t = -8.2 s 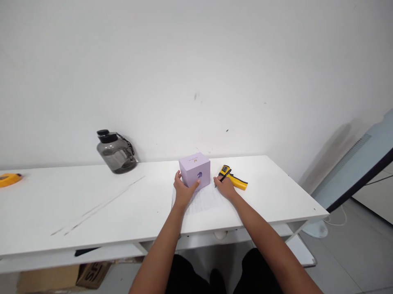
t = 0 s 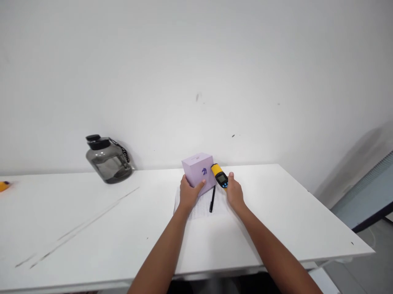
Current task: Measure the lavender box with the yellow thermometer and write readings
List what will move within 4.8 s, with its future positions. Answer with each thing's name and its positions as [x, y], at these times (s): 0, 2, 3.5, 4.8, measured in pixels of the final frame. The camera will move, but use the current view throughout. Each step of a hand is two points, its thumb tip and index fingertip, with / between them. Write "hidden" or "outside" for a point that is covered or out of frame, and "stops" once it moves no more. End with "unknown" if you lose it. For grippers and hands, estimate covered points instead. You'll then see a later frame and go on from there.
lavender box: [199, 172] [204, 172] [199, 160] [199, 160]
yellow infrared thermometer: [220, 176] [235, 183] stops
black pen: [212, 199] [218, 181] [225, 191] [226, 186]
left hand: [203, 182]/[191, 174] [203, 179]/[188, 172] [202, 189]/[199, 187] [207, 190]/[199, 187]
right hand: [231, 172]/[223, 187] [218, 187]/[219, 183] [214, 184]/[213, 188] [216, 183]/[216, 192]

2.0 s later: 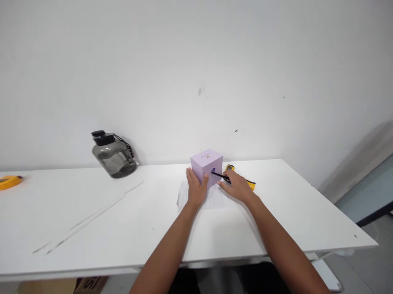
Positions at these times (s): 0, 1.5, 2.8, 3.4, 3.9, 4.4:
lavender box: [207, 167] [203, 155] stops
black pen: [221, 176] [228, 185] [229, 180] stops
left hand: [206, 174]/[191, 167] [205, 183]/[202, 181] [210, 184]/[202, 181] stops
right hand: [220, 181]/[222, 178] [217, 178]/[215, 182] [218, 178]/[219, 186] stops

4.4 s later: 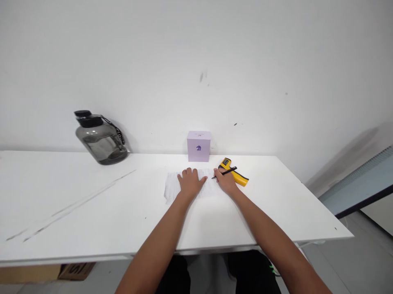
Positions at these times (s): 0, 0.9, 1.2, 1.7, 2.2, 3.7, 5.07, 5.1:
yellow infrared thermometer: [233, 171] [233, 171] [233, 171] [233, 171] [233, 171] [229, 169] [238, 157] [238, 157]
black pen: [225, 172] [225, 173] [225, 172] [225, 173] [225, 173] [204, 172] [196, 182] [196, 182]
left hand: [205, 176]/[196, 173] [205, 176]/[197, 173] [205, 176]/[197, 173] [205, 176]/[197, 173] [205, 176]/[197, 174] [198, 182]/[206, 174] [197, 156]/[177, 152] [197, 154]/[176, 151]
right hand: [216, 169]/[216, 177] [216, 168]/[216, 177] [216, 168]/[216, 177] [216, 169]/[216, 177] [217, 165]/[214, 175] [219, 173]/[230, 169] [238, 158]/[228, 165] [238, 157]/[228, 165]

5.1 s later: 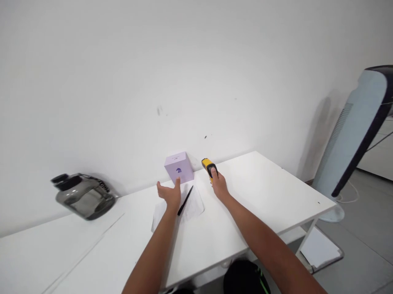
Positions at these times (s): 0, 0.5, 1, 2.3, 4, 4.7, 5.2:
lavender box: [179, 168] [179, 168] [184, 170] [189, 185] [173, 179] [164, 181] [167, 181]
yellow infrared thermometer: [210, 169] [208, 168] [208, 169] [205, 175] [191, 191] [211, 173] [208, 170]
left hand: [177, 178]/[157, 182] [195, 171]/[167, 174] [198, 176]/[174, 181] [193, 200]/[179, 185] [178, 192]/[159, 187] [170, 187]/[154, 188] [173, 188]/[156, 188]
right hand: [213, 168]/[209, 177] [211, 169]/[209, 179] [209, 171]/[207, 179] [211, 168]/[204, 177] [197, 188]/[192, 196] [216, 170]/[211, 175] [208, 172]/[211, 171]

